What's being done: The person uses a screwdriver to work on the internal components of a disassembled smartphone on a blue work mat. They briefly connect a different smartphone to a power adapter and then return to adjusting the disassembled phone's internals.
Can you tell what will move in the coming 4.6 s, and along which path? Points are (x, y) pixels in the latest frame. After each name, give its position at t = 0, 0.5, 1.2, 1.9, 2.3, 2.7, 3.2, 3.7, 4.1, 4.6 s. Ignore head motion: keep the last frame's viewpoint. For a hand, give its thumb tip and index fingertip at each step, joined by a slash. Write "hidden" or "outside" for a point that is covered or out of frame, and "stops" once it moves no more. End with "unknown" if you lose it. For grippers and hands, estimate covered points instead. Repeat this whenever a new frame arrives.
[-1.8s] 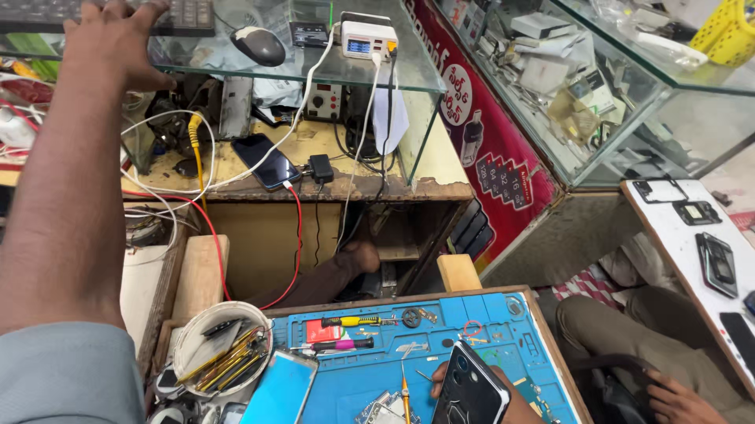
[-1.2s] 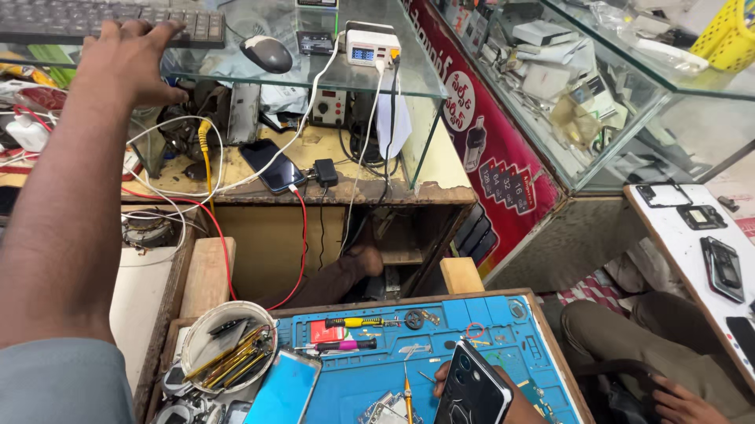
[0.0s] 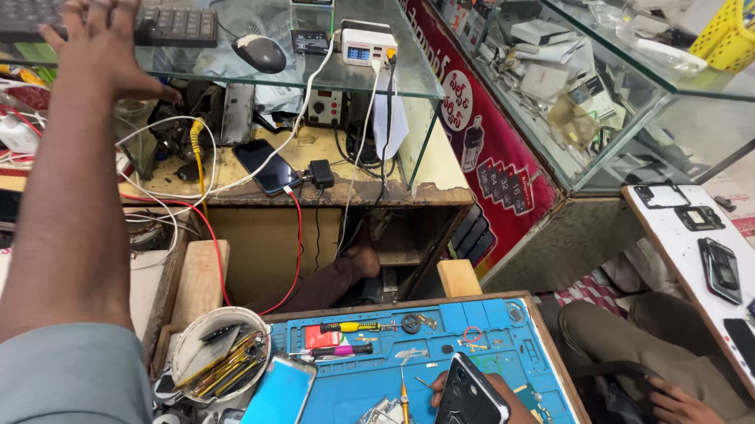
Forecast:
black smartphone: (471, 397) (470, 400) (480, 399) (377, 376) (200, 335) outside outside outside outside outside
left hand: (173, 101)/outside (171, 95)/(144, 3) (173, 139)/(145, 50) outside/(346, 288) (235, 409)/(188, 302) outside outside outside outside outside
right hand: (456, 406)/(439, 383) (456, 407)/(440, 379) (464, 394)/(450, 358) (392, 407)/(358, 309) (213, 402)/(208, 310) (276, 404)/(250, 325) outside/(464, 368) outside/(574, 386) (567, 399)/(570, 386) (576, 385)/(584, 387)

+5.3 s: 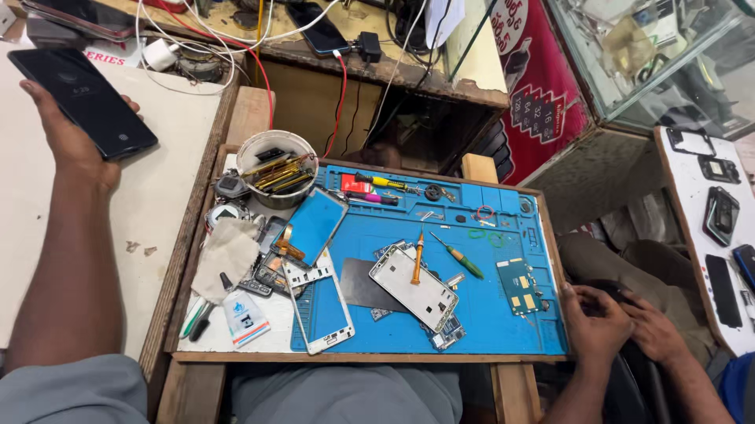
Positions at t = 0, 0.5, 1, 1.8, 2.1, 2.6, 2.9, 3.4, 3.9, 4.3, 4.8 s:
black smartphone: (84, 102) (88, 105) (89, 119) (87, 116) (84, 112) (85, 118) (88, 112) (90, 112) (57, 110) (69, 103) (74, 108)
left hand: (22, 94)/(93, 82) (36, 94)/(97, 93) (64, 115)/(103, 106) (40, 91)/(92, 95) (43, 87)/(95, 99) (52, 90)/(83, 100) (58, 85)/(86, 92) (21, 95)/(98, 94) outside/(74, 87) (5, 97)/(84, 88) (4, 95)/(88, 84)
right hand: (569, 287)/(575, 290) (569, 289)/(576, 289) (565, 289)/(571, 290) (547, 285)/(563, 281) (556, 284)/(568, 285) (552, 282)/(561, 285) (551, 289)/(561, 289) (553, 288)/(562, 288) (555, 283)/(565, 285) stops

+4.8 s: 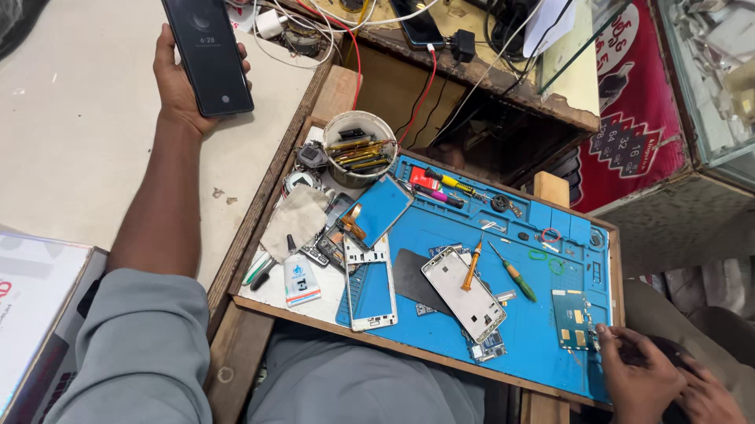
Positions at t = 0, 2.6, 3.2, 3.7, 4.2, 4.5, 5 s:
orange precision screwdriver: (473, 265) (502, 274) (481, 286) (466, 279) (468, 280) (463, 284) (457, 284)
disassembled white phone chassis: (464, 294) (464, 294) (452, 285) stops
left hand: (162, 26)/(225, 33) (322, 120)/(306, 72) (418, 306)/(450, 242) (417, 304)/(447, 239) (413, 316)/(425, 259) stops
right hand: (605, 329)/(613, 333) (515, 270)/(527, 273) (473, 281)/(489, 279) (471, 269)/(458, 275) (457, 277)/(452, 265) (440, 281)/(449, 272) (442, 282)/(441, 269)

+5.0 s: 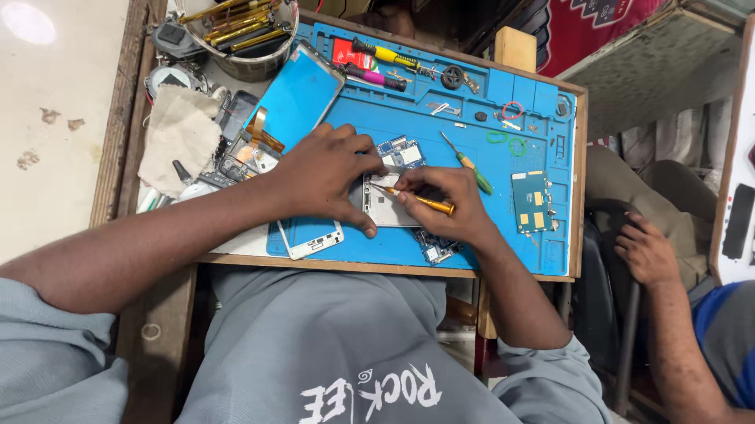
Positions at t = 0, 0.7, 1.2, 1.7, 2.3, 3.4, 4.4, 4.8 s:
right hand: (403, 198)/(401, 183) (403, 194)/(398, 181) (409, 202)/(402, 192) (407, 200)/(402, 192) (406, 201)/(402, 194) (405, 201)/(401, 193) (395, 207)/(389, 194) (393, 209)/(389, 199)

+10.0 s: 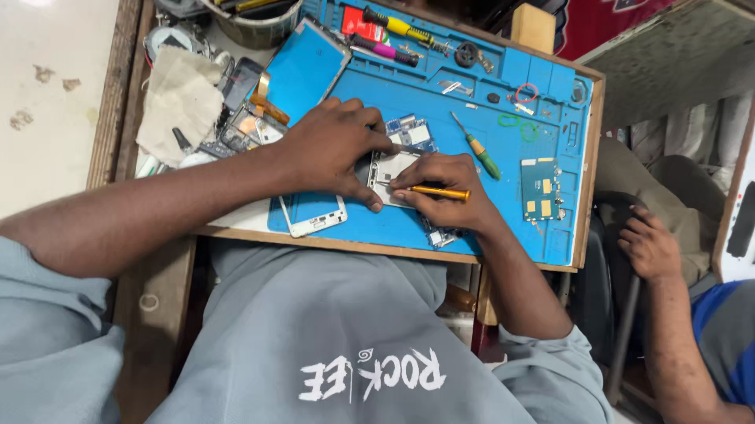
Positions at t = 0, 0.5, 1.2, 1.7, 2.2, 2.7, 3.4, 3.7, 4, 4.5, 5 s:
left hand: (376, 219)/(389, 152) (377, 218)/(391, 150) (378, 218)/(390, 149) (377, 218)/(390, 149) (377, 215)/(394, 149) (371, 209)/(398, 145) (368, 208)/(400, 146) (367, 207)/(401, 143) (369, 207)/(401, 144) (369, 206)/(405, 133) (367, 208)/(400, 134)

